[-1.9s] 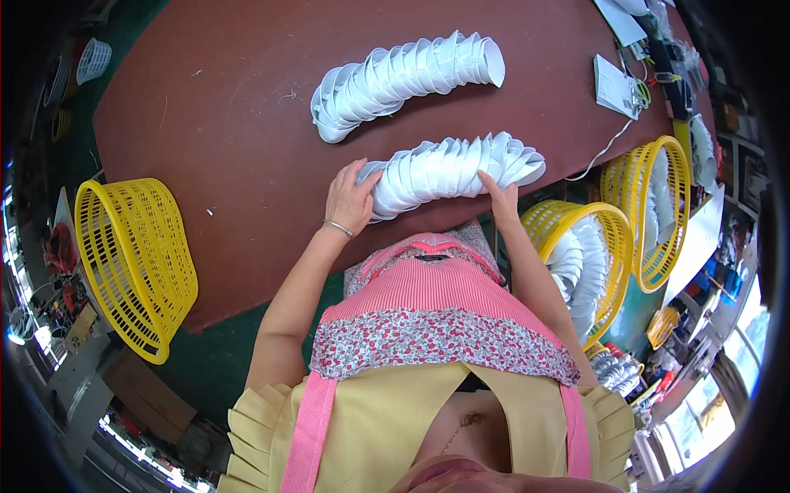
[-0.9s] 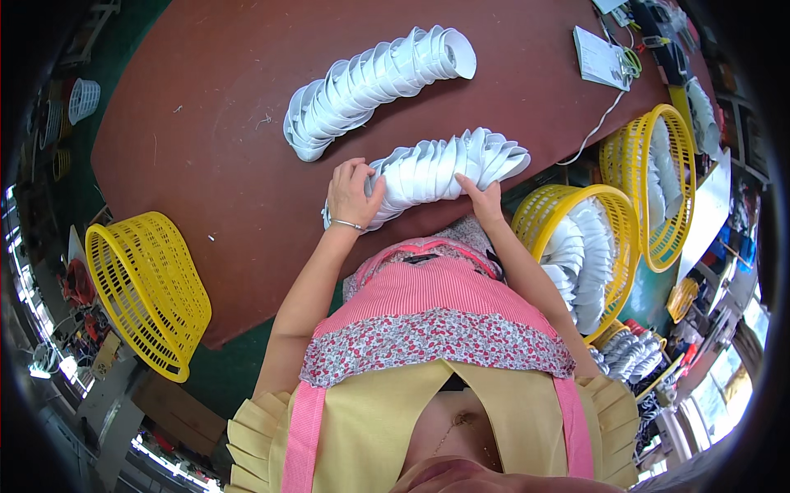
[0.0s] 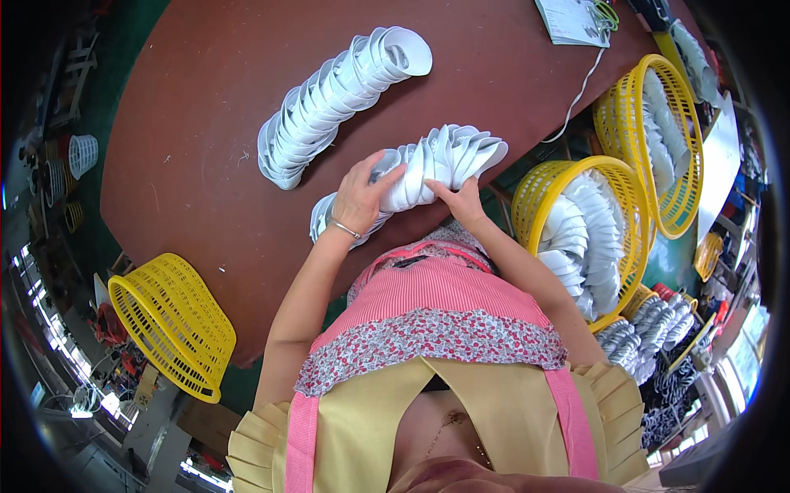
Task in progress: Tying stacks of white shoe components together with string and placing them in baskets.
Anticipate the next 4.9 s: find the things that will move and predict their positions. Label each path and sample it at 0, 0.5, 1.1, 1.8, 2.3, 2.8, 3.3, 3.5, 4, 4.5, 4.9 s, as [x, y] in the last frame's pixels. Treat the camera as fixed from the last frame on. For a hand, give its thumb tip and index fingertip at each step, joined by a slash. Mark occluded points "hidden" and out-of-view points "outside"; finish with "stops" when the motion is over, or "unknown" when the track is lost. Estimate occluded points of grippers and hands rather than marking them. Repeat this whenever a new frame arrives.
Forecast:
stack of white shoe components: [410, 176] [409, 172] [412, 170] [416, 169] [424, 160] [421, 168] [424, 166] [432, 162] [433, 162] [431, 157] [401, 168]
left hand: [379, 186]/[392, 172] [395, 180]/[386, 168] [412, 180]/[405, 162] [413, 179]/[426, 152] [434, 161]/[418, 144] [417, 162]/[430, 133] [431, 160]/[421, 148] [442, 158]/[428, 152] [435, 155]/[450, 140] [443, 155]/[437, 134] [349, 175]/[325, 155]
right hand: [430, 186]/[442, 161] [427, 185]/[442, 159] [428, 184]/[440, 161] [433, 182]/[440, 159] [437, 179]/[435, 162] [442, 173]/[441, 162] [444, 178]/[447, 161] [443, 181]/[444, 165] [446, 178]/[442, 165] [433, 183]/[442, 156] [427, 162]/[444, 144]

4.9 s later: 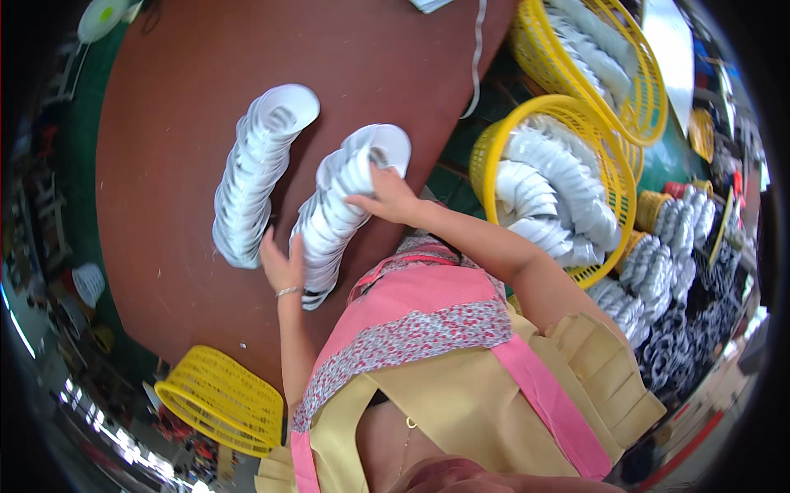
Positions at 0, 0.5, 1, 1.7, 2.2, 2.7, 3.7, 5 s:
stack of white shoe components: [338, 210] [327, 205] [328, 205] [328, 205] [328, 205] [324, 202] [336, 199] [351, 178]
white string: [476, 62] [476, 62] [471, 41] [410, 241] [375, 336] [475, 179] [384, 211] [410, 56]
left hand: [296, 239]/[270, 230] [280, 241]/[289, 242] [268, 249]/[269, 247] [370, 200]/[393, 196] [351, 317]/[375, 322] [333, 288]/[295, 283] [343, 234]/[296, 203] [331, 176]/[340, 181]
right hand: [349, 200]/[362, 172] [343, 152]/[355, 160] [459, 50]/[474, 50] [401, 269]/[412, 265] [321, 322]/[323, 321] [501, 61]/[477, 65] [354, 215]/[336, 163] [423, 77]/[416, 81]

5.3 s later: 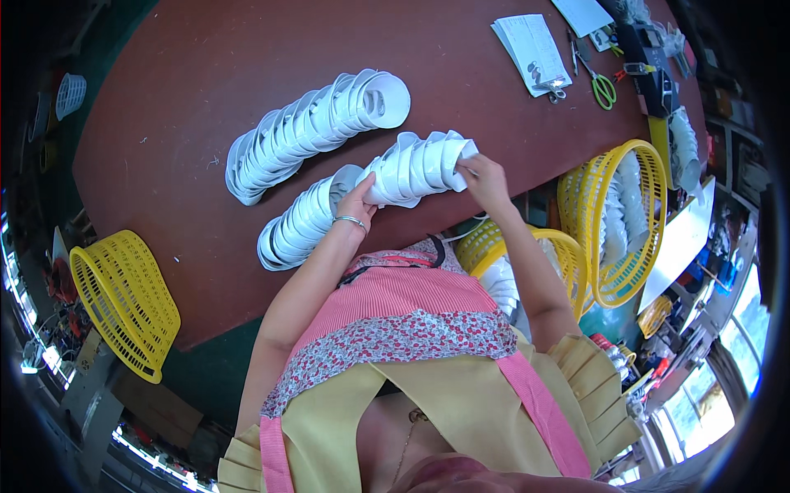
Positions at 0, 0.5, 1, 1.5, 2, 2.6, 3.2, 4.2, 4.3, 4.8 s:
stack of white shoe components: [385, 182] [402, 196] [413, 207] [415, 204] [418, 199] [411, 174] [348, 206] [320, 218] stops
white string: [467, 232] [462, 225] [460, 238] [468, 235] [476, 226] [485, 199] [471, 194] stops
left hand: [371, 174]/[374, 176] [391, 200]/[401, 193] [398, 232]/[403, 211] [393, 220]/[407, 203] [388, 198]/[411, 190] [375, 178]/[387, 177] [352, 244]/[348, 217] [277, 252]/[288, 246] [277, 251]/[288, 245] [288, 253]/[291, 250]
right hand: [465, 169]/[460, 163] [429, 192]/[417, 174] [429, 224]/[420, 186] [436, 212]/[426, 181] [441, 201]/[429, 181] [449, 170]/[437, 164] [385, 209]/[379, 199] [344, 199]/[335, 189] [344, 199]/[336, 189] [335, 214]/[328, 198]

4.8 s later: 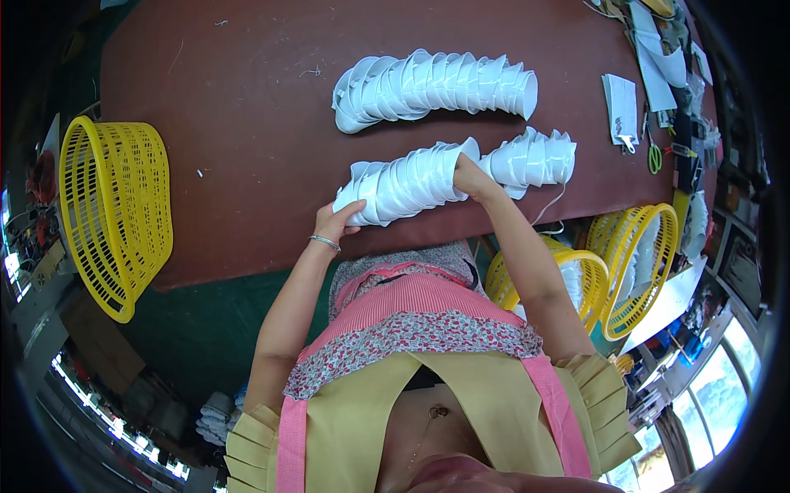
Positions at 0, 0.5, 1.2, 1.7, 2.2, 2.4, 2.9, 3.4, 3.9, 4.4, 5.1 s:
stack of white shoe components: [411, 181] [413, 191] [417, 207] [419, 234] [429, 239] [430, 243] [425, 242] [419, 243] stops
white string: [552, 202] [552, 202] [573, 204] [577, 201] [577, 200] [577, 201] [577, 202] [577, 202] [581, 207] [581, 206] [586, 210]
left hand: [363, 202]/[357, 202] [352, 209]/[368, 201] [369, 256]/[385, 233] [368, 289]/[385, 241] [373, 294]/[388, 254] [372, 297]/[389, 255] [371, 292]/[386, 252] [362, 298]/[379, 253] [362, 299]/[382, 255] [359, 297]/[380, 251] [348, 289]/[367, 237]
right hand: [433, 177]/[426, 160] [434, 184]/[426, 166] [438, 217]/[425, 191] [445, 245]/[434, 218] [453, 258]/[449, 230] [455, 260]/[452, 233] [453, 264]/[444, 240] [446, 267]/[437, 239] [447, 269]/[450, 242] [443, 263]/[447, 237] [430, 263]/[428, 233]

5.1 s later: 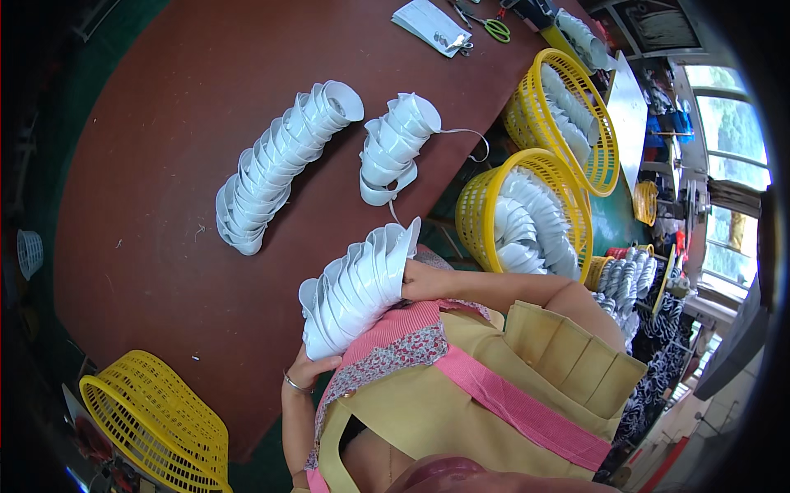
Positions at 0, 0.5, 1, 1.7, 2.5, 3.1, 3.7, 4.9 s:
stack of white shoe components: [358, 290] [353, 283] [360, 288] [351, 289] [345, 299] [329, 312] [328, 299] [314, 251]
white string: [467, 133] [470, 131] [472, 136] [461, 155] [452, 154] [452, 153] [451, 153] [436, 142]
left hand: [338, 363]/[328, 313] [337, 359]/[328, 311] [339, 360]/[337, 312] [351, 338]/[355, 298] [353, 345]/[365, 310] [346, 358]/[348, 304] [332, 349]/[344, 306] [262, 306]/[291, 291]
right hand: [381, 294]/[361, 274] [377, 286]/[359, 269] [370, 263]/[357, 251] [357, 325]/[342, 316] [355, 305]/[330, 290] [361, 285]/[336, 266] [358, 276]/[336, 252] [310, 312]/[271, 294]

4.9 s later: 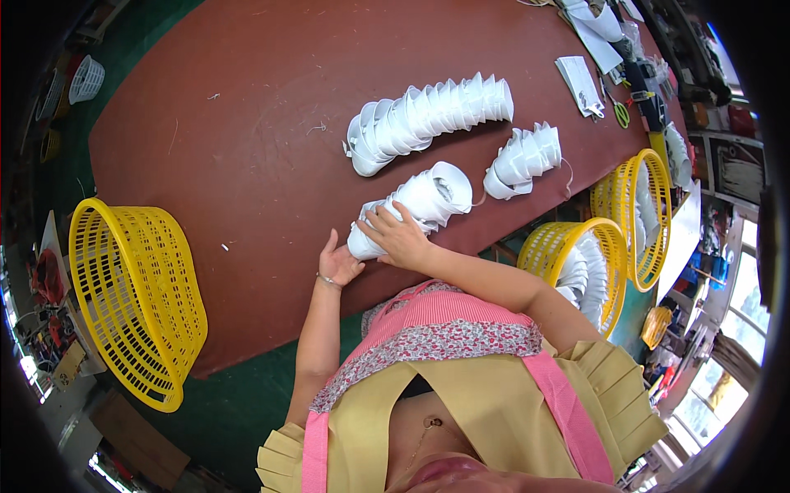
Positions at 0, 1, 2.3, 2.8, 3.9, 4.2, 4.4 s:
stack of white shoe components: [413, 207] [415, 200] [438, 194] [437, 193] [439, 202] stops
white string: [569, 173] [346, 225] [364, 227] [333, 244] [341, 176] [345, 170] [344, 169]
left hand: [331, 232]/[366, 233] [336, 235]/[341, 232] [281, 263]/[292, 252] [224, 287]/[232, 270] [340, 188]/[338, 186] [347, 185]/[345, 184] [349, 184]/[348, 183]
right hand: [382, 260]/[360, 222] [442, 204]/[454, 181] [474, 199]/[474, 173] [492, 170]/[491, 163] [467, 118]/[448, 86] [467, 127]/[449, 89] [454, 123]/[447, 93]

